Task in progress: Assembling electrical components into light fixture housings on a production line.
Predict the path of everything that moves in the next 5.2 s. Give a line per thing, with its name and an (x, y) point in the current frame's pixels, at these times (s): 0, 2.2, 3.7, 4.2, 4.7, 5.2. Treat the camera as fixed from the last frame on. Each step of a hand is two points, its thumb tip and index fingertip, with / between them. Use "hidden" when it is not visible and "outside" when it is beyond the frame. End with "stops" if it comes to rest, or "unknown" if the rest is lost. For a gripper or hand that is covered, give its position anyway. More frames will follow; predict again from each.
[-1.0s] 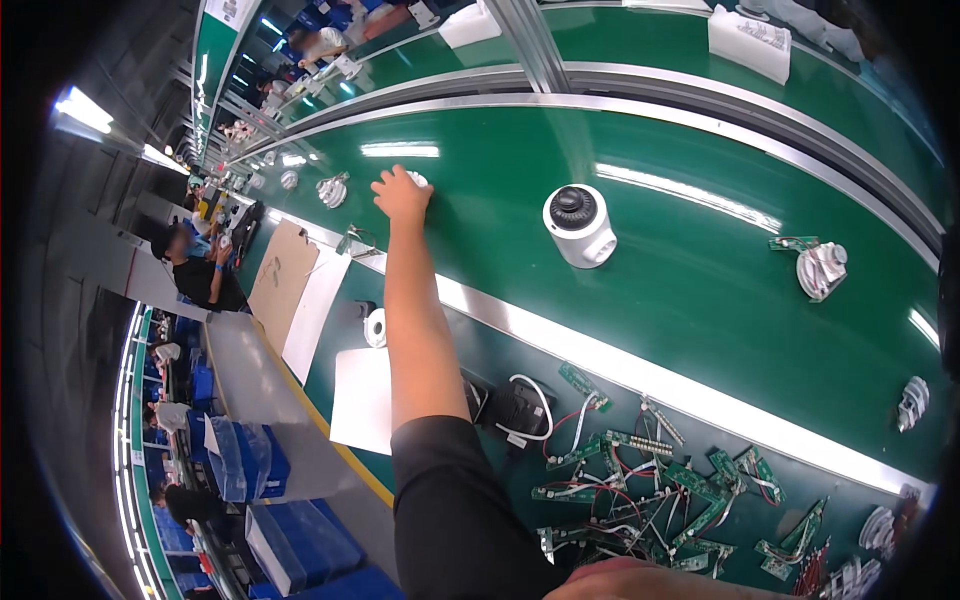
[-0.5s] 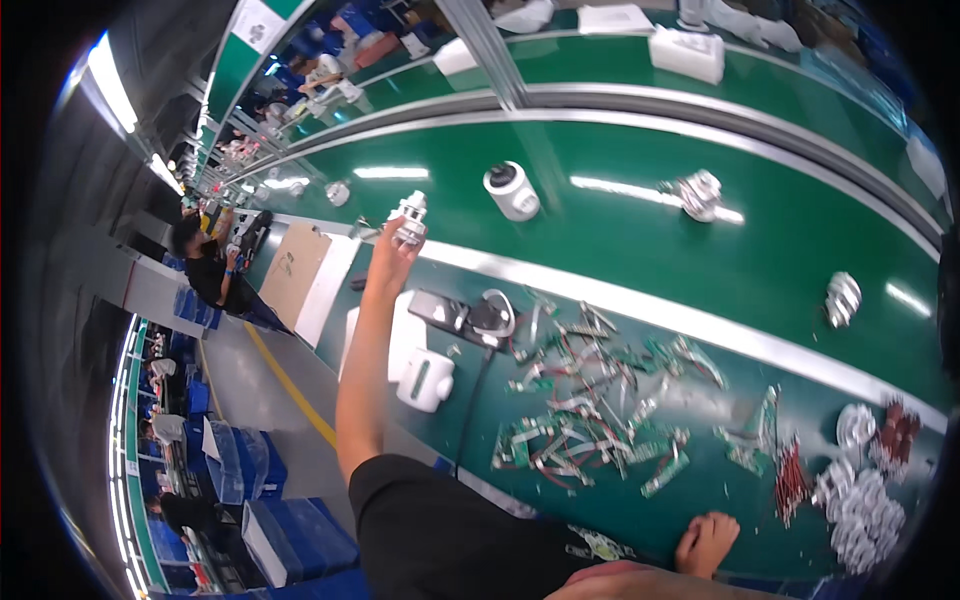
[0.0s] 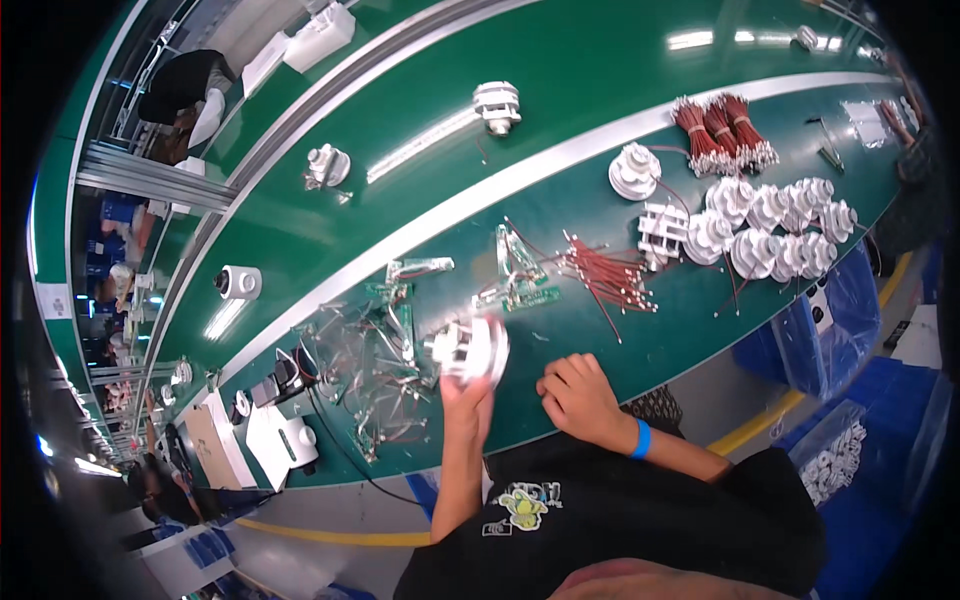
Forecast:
white round plastic housing: (470, 349) (530, 336) stops
white round plastic housing: (497, 105) (490, 381) (452, 391) stops
green circuit board pair with wires: (525, 292) (491, 277) (606, 331) (537, 394) (480, 455) (455, 431)
left hand: (489, 376)/(466, 323) (515, 392)/(458, 370) (619, 400)/(599, 337) (519, 423)/(519, 400) (494, 456)/(492, 415) (413, 438)/(426, 398)
right hand: (549, 397)/(546, 391) (490, 250)/(499, 244) (651, 289)/(637, 272) (604, 378)/(593, 354) (564, 344)/(565, 291) (536, 342)/(531, 308)

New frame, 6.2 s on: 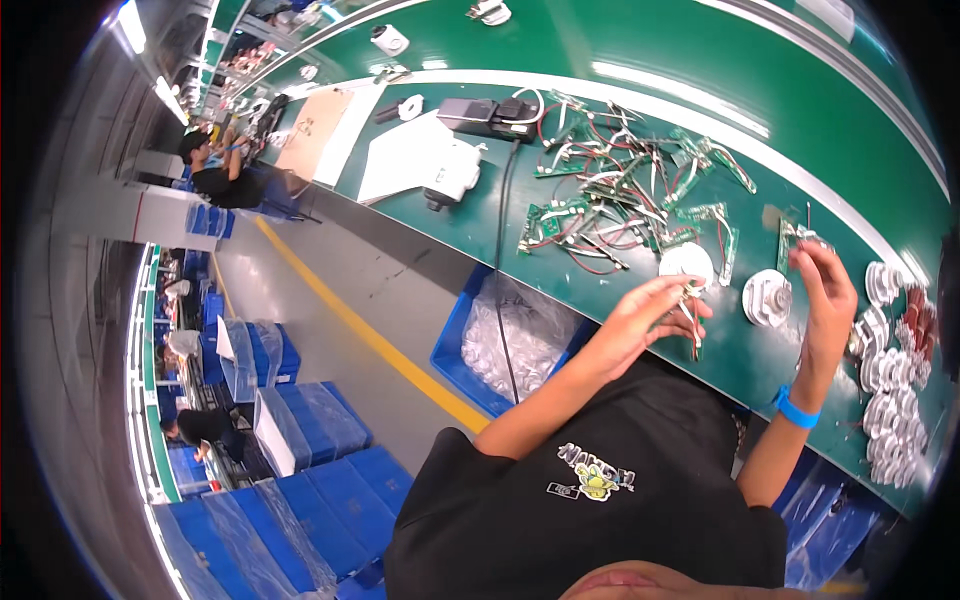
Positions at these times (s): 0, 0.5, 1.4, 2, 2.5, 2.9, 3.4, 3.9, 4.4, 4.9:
green circuit board pair with wires: (691, 312) (679, 313) (717, 304) (713, 305) (702, 302) (702, 317) (722, 285) (739, 240) (771, 246) (764, 248)
red and black connector wire: hidden hidden hidden hidden hidden (810, 289) (791, 306) (767, 294) (753, 310) (749, 310)
left hand: (675, 289)/(699, 282) (660, 278)/(683, 273) (710, 294)/(725, 276) (710, 296)/(719, 276) (700, 290)/(707, 271) (693, 288)/(705, 272) (707, 269)/(716, 242) (750, 237)/(722, 179) (787, 228)/(768, 198) (782, 235)/(761, 205)
right hand: (802, 259)/(799, 243) (795, 287)/(803, 265) (740, 315)/(754, 309) (733, 322)/(746, 315) (732, 320)/(747, 313) (806, 302)/(816, 296) (796, 310)/(787, 303) (768, 306)/(767, 304) (756, 326)/(749, 326) (756, 320)/(749, 321)

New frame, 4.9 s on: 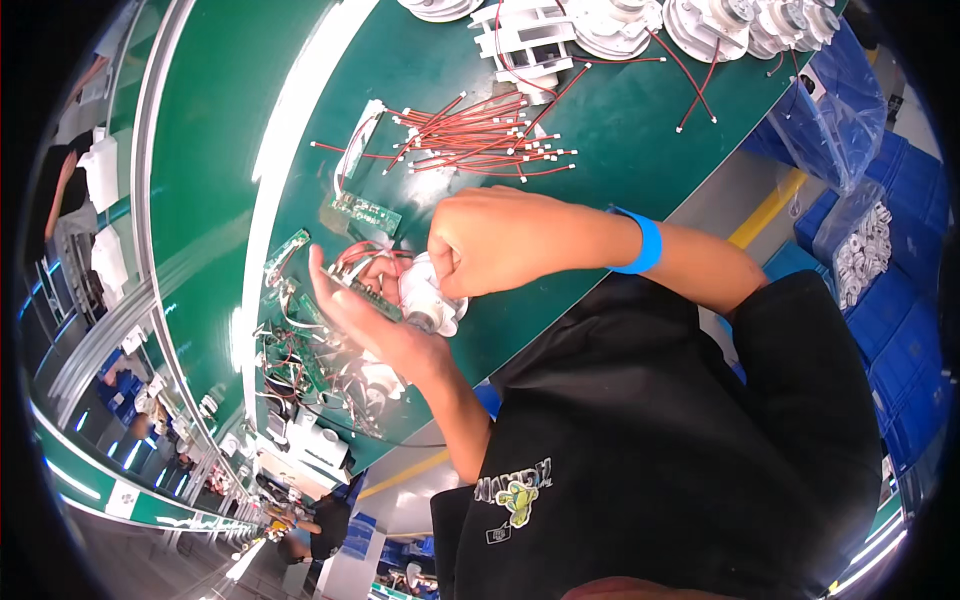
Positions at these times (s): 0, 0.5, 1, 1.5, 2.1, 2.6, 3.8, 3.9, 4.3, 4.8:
white round plastic housing: (430, 295) (438, 297) (426, 327) (426, 327) (426, 327) (426, 327) (426, 327) (426, 327) (426, 327) (209, 256)
green circuit board pair with wires: (360, 277) (379, 222) (346, 287) (380, 267) (396, 261) (396, 275) (394, 264) (394, 260) (366, 259) (183, 250)
red and black connector wire: (444, 288) (450, 260) (459, 217) (385, 274) (398, 272) (398, 240) (398, 217) (400, 208) (195, 375) (195, 375)
left hand: (331, 286)/(315, 251) (351, 249)/(339, 209) (330, 323)/(300, 287) (337, 340)/(318, 288) (358, 332)/(330, 281) (365, 335)/(336, 282) (372, 316)/(347, 267) (372, 312)/(348, 264) (488, 293)/(373, 275) (215, 245)/(147, 238)
right hand: (459, 279)/(462, 276) (443, 269)/(458, 266) (488, 257)/(472, 239) (410, 295)/(386, 293) (405, 313)/(398, 298) (406, 312)/(408, 314) (402, 301)/(421, 307) (400, 297)/(420, 302) (492, 225)/(472, 203) (525, 247)/(516, 241)

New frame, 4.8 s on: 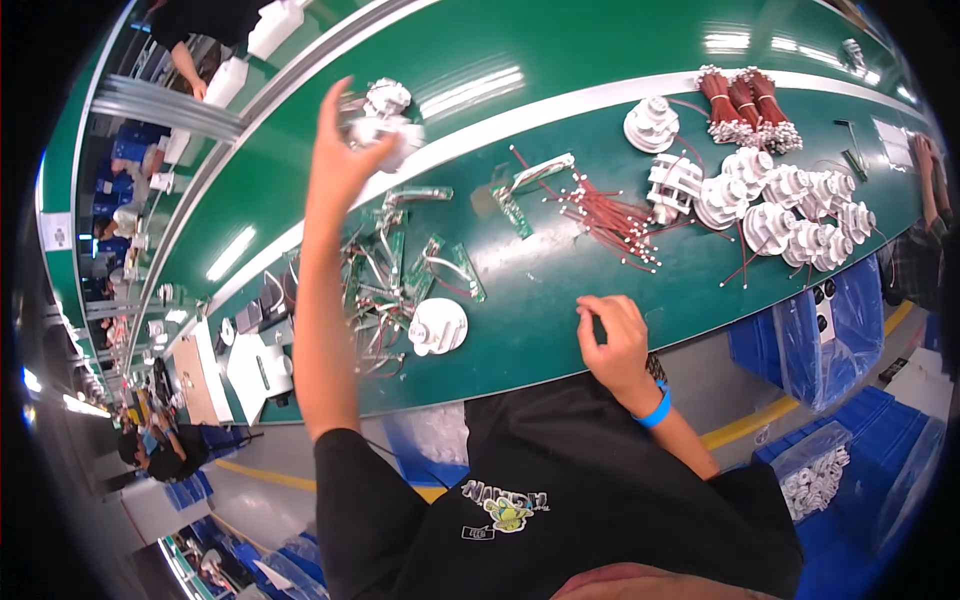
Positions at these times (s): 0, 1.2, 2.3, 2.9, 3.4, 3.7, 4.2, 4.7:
white round plastic housing: (386, 139) (314, 179) stops
white round plastic housing: (387, 99) (207, 261) (537, 329) (521, 336) (530, 334) (542, 328) (575, 334) (575, 334)
green circuit board pair with wires: (351, 120) (309, 211) stops
red and black connector wire: hidden (600, 256) (573, 323) (562, 320) (559, 326) (569, 323) (646, 320) (646, 320)
left hand: (398, 138)/(353, 81) (179, 294)/(204, 223) (555, 364)/(514, 281) (538, 366)/(512, 299) (548, 363)/(528, 299) (555, 370)/(520, 286) (440, 332)/(434, 311) (439, 251)/(429, 227)
right hand: (587, 313)/(587, 303) (597, 277)/(598, 264) (573, 330)/(572, 312) (555, 336)/(556, 320) (556, 337)/(562, 325) (568, 331)/(573, 322) (607, 309)/(612, 288) (516, 287)/(516, 277)

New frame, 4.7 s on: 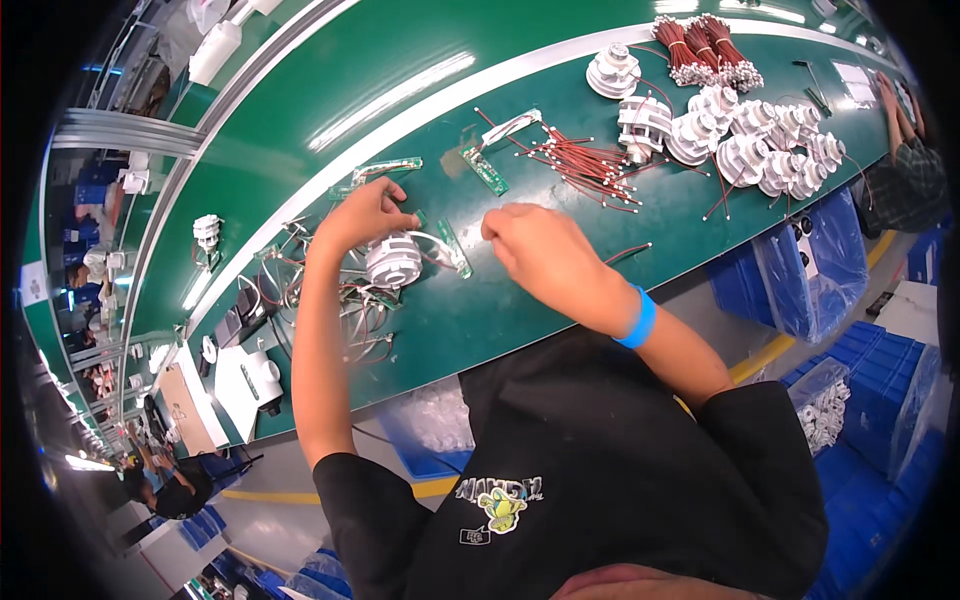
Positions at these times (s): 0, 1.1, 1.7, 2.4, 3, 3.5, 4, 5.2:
white round plastic housing: (393, 261) (393, 261) (388, 285) (516, 328) stops
green circuit board pair with wires: (439, 244) (439, 244) (439, 244) (413, 237) (410, 235) (474, 206) (478, 208) (495, 220)
left hand: (412, 223)/(399, 201) (372, 228)/(379, 212) (348, 304)/(349, 283) (404, 249)/(403, 213) (402, 237)/(403, 196) (461, 208)/(472, 180) (467, 203)/(480, 172) (468, 211)/(484, 192)
right hand: (498, 243)/(496, 232) (519, 212)/(506, 195) (521, 213)/(502, 192) (511, 223)/(503, 209) (520, 220)/(519, 200) (490, 204)/(487, 191) (494, 207)/(495, 190) (652, 257)/(642, 247)

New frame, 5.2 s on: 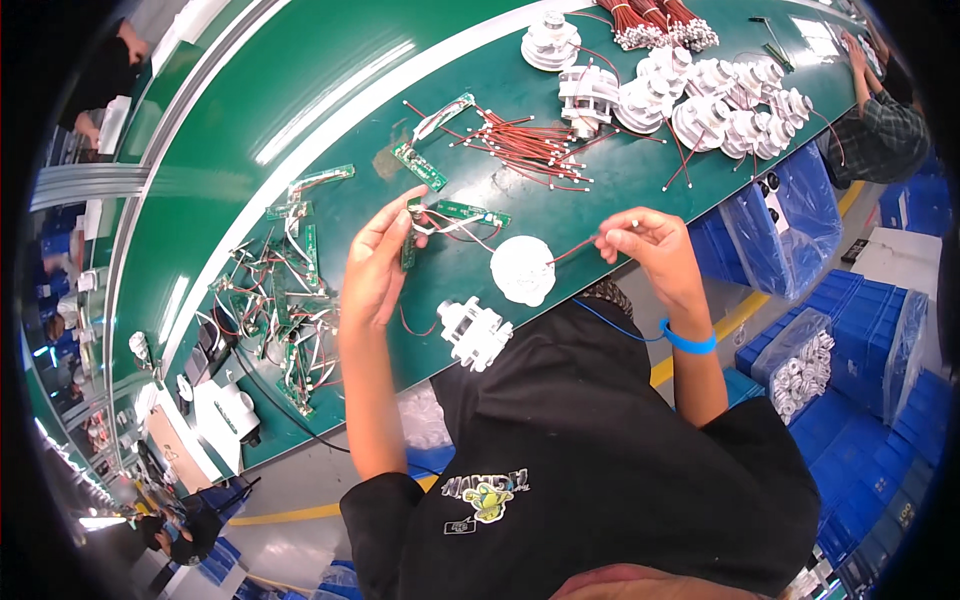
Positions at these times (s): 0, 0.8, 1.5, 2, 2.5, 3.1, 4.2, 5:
green circuit board pair with wires: (438, 219) (436, 220) (464, 214) stops
red and black connector wire: (585, 243) (550, 222) (485, 224) (484, 220) (481, 225) (482, 229) (479, 244) (465, 223)
left hand: (408, 214)/(423, 190) (414, 213)/(429, 178) (441, 212)/(454, 185) (430, 198)/(443, 173) (429, 203)/(446, 178) (426, 203)/(442, 177) (424, 206)/(446, 185) (427, 191)/(431, 159)
right hand: (609, 237)/(599, 227) (549, 207)/(547, 180) (486, 213)/(489, 202) (474, 219)/(487, 204) (477, 219)/(491, 216) (475, 208)/(484, 197) (468, 225)/(489, 223) (498, 220)/(502, 160)

